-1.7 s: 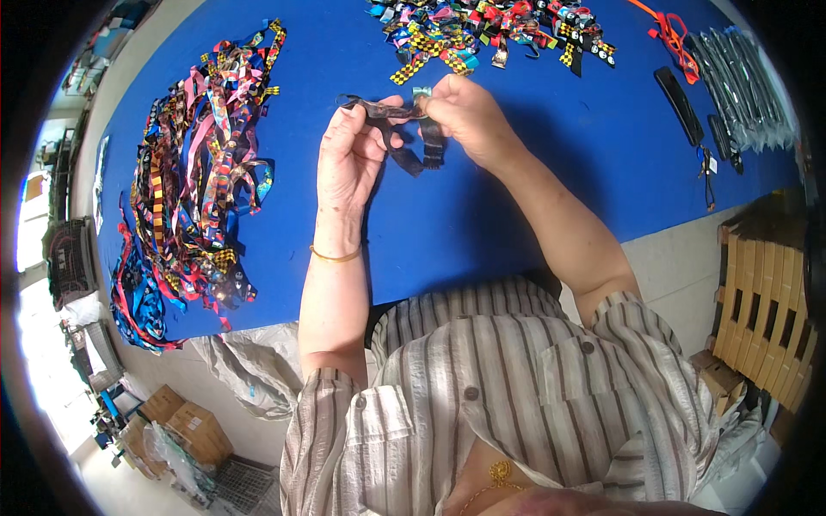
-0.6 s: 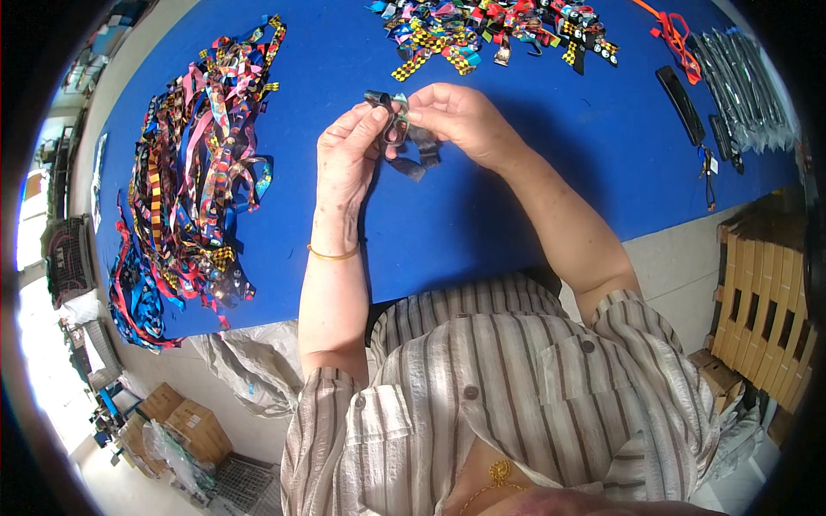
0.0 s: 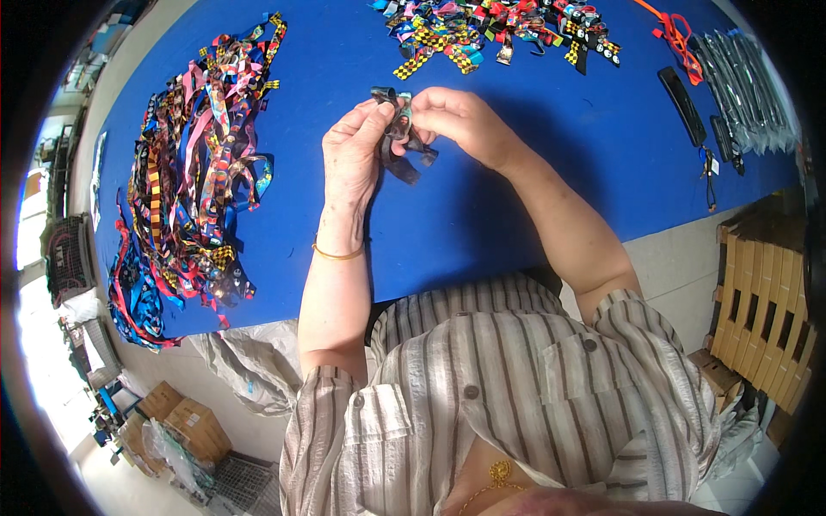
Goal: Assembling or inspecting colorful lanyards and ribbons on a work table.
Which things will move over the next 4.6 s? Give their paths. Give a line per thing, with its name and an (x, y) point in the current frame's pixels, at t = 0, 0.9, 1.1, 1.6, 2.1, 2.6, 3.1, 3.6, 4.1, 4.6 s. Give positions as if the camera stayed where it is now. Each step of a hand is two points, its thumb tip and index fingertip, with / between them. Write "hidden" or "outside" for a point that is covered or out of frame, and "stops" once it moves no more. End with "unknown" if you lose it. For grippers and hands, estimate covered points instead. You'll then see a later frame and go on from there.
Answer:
dark patterned ribbon with teal accents: (401, 130) (405, 123) (402, 129) (405, 127) (399, 125) (402, 117) (405, 115) (410, 121) (415, 121) (397, 122)
left hand: (387, 105)/(400, 101) (356, 101)/(380, 98) (356, 102)/(381, 100) (364, 105)/(383, 90) (366, 103)/(375, 99) (376, 107)/(373, 103) (389, 111)/(398, 102) (407, 119)/(405, 113) (411, 118)/(408, 120) (388, 113)/(387, 122)
right hand: (413, 119)/(412, 123) (423, 97)/(427, 102) (420, 100)/(426, 105) (418, 103)/(419, 103) (417, 106)/(415, 110) (416, 105)/(417, 108) (414, 108)/(409, 108) (418, 105)/(421, 102) (417, 103)/(416, 106) (415, 131)/(420, 121)

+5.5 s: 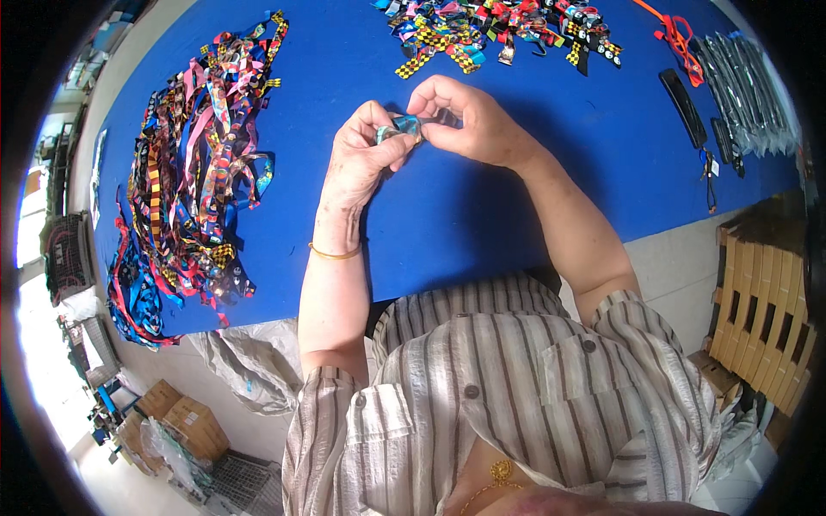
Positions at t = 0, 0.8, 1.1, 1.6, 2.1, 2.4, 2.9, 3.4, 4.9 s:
left hand: (413, 135)/(388, 136) (413, 129)/(391, 131) (410, 125)/(392, 128) (408, 129)/(389, 131) (410, 131)/(391, 133) (405, 123)/(387, 130) (403, 120)/(388, 125) (413, 127)/(403, 130) (385, 107)/(381, 84)
right hand: (427, 133)/(417, 114) (426, 132)/(416, 107) (421, 130)/(414, 104) (420, 128)/(413, 98) (418, 132)/(410, 107) (415, 131)/(408, 107) (418, 112)/(411, 110) (421, 109)/(421, 119) (421, 101)/(426, 101)

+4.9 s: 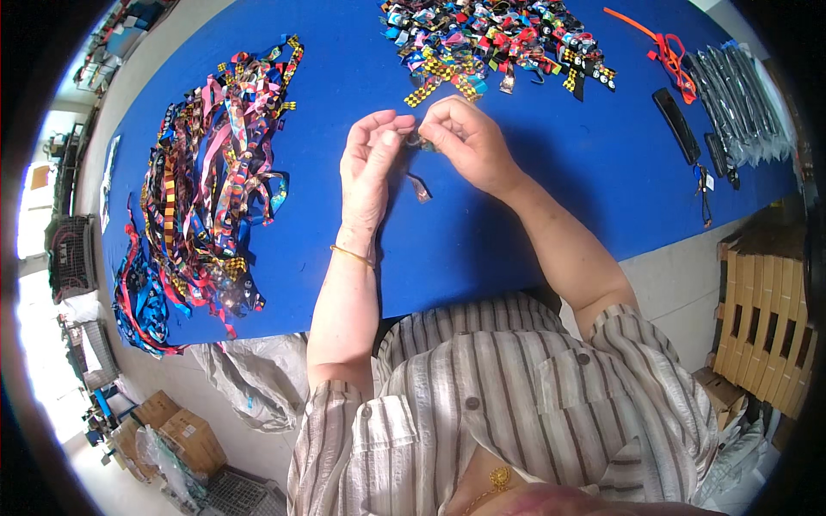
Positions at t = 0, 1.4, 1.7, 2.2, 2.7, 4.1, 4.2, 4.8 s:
left hand: (393, 135)/(389, 112) (414, 151)/(405, 134) (414, 150)/(404, 135) (381, 128)/(396, 139) (390, 134)/(398, 129) (404, 134)/(411, 136) (404, 133)/(410, 139) (412, 138)/(415, 142)

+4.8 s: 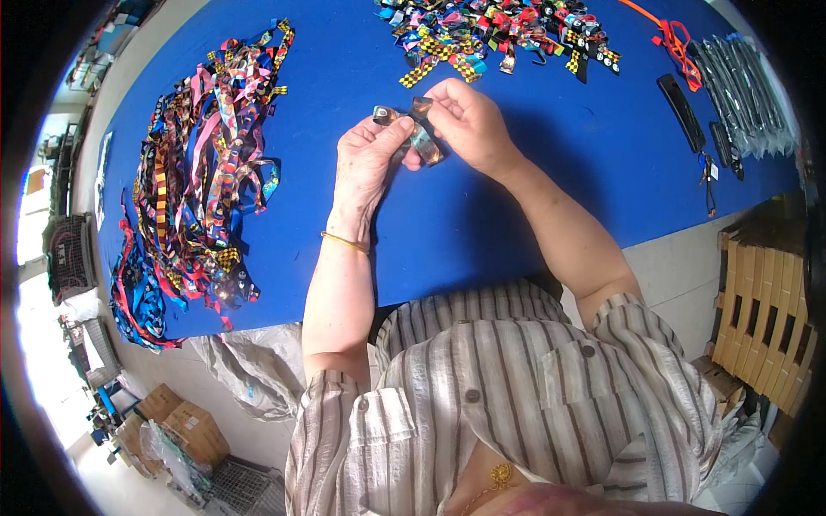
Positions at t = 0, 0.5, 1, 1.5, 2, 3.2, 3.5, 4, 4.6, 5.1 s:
dark patterned ribbon with teal accents: (414, 126) (413, 127) (416, 126) (417, 127) (420, 120) (428, 135) (432, 134) (416, 127) (418, 135) (426, 131)
left hand: (408, 120)/(411, 124) (406, 121)/(409, 125) (410, 121)/(416, 123) (405, 120)/(411, 123) (394, 116)/(395, 111) (425, 135)/(428, 144) (424, 134)/(425, 144) (408, 124)/(411, 130) (377, 139)/(377, 138) (416, 158)/(422, 128)
right hand: (426, 108)/(428, 107) (422, 112)/(419, 103) (419, 108)/(418, 115) (420, 114)/(417, 115) (423, 110)/(426, 105) (422, 113)/(423, 114) (425, 106)/(426, 109) (423, 119)/(425, 121) (427, 130)/(445, 122) (436, 116)/(447, 112)

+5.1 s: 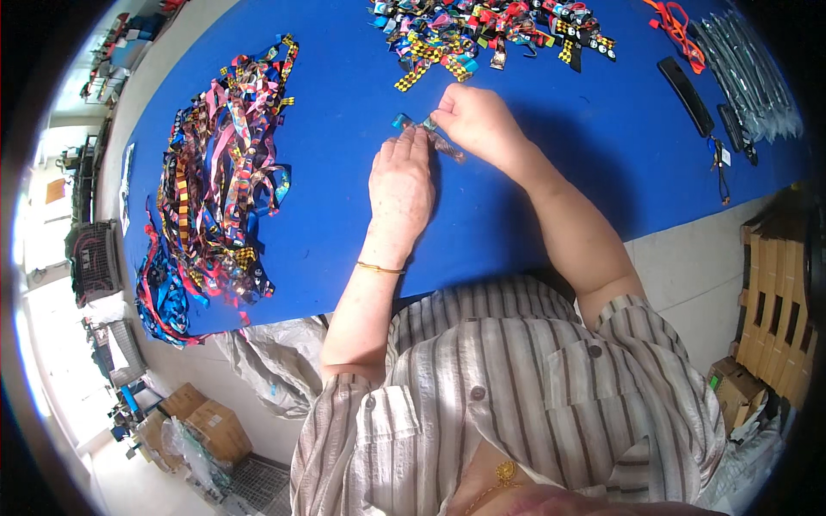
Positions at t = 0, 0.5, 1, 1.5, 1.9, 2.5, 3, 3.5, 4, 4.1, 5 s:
dark patterned ribbon with teal accents: (425, 132) (426, 131) (421, 135) (424, 132) (426, 129) (424, 130) (419, 128) (420, 131) (424, 132) (423, 132) (477, 147)
left hand: (416, 158)/(419, 129) (427, 161)/(416, 127) (433, 165)/(421, 128) (430, 164)/(419, 128) (427, 162)/(420, 126) (437, 149)/(423, 128) (442, 153)/(426, 130) (442, 163)/(423, 133) (439, 165)/(419, 132) (432, 164)/(416, 132) (478, 149)/(471, 145)
right hand: (433, 117)/(445, 111) (406, 110)/(408, 95) (400, 115)/(405, 108) (435, 117)/(444, 108) (439, 106)/(449, 94) (466, 165)/(465, 162) (441, 142)/(431, 129) (443, 145)/(433, 128) (446, 130)/(447, 112) (442, 121)/(448, 102) (489, 156)/(491, 141)

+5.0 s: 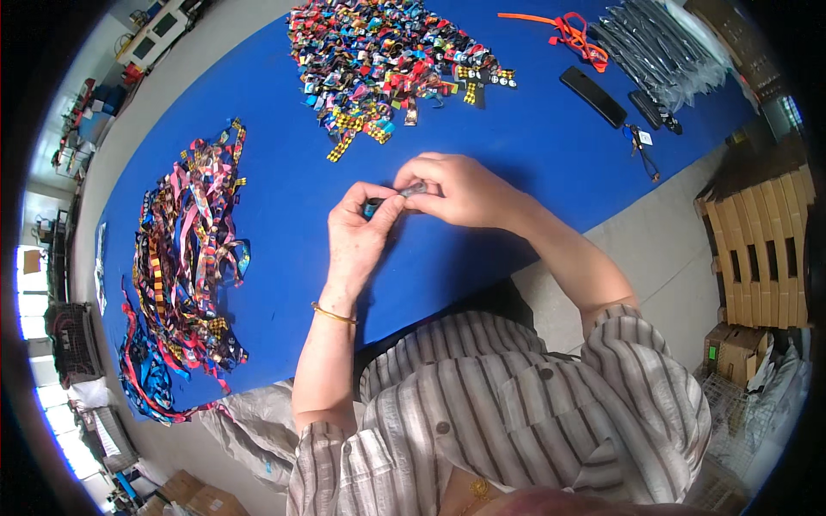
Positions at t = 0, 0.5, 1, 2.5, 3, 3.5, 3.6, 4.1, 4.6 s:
dark patterned ribbon with teal accents: (400, 196) (476, 133) (487, 92) (517, 88) (491, 102) (486, 76) (488, 76) (478, 68) (474, 64)
left hand: (402, 197)/(396, 196) (454, 167)/(446, 157) (448, 179)/(449, 171) (450, 173)/(451, 167) (449, 177)/(451, 171) stops
right hand: (410, 201)/(410, 188) (501, 127)/(498, 123) (500, 84)/(500, 79) (532, 92)/(531, 91) (509, 97)/(509, 93) (502, 84)/(497, 74) (508, 83)/(501, 71) (491, 87)/(485, 74) (493, 82)/(481, 63)

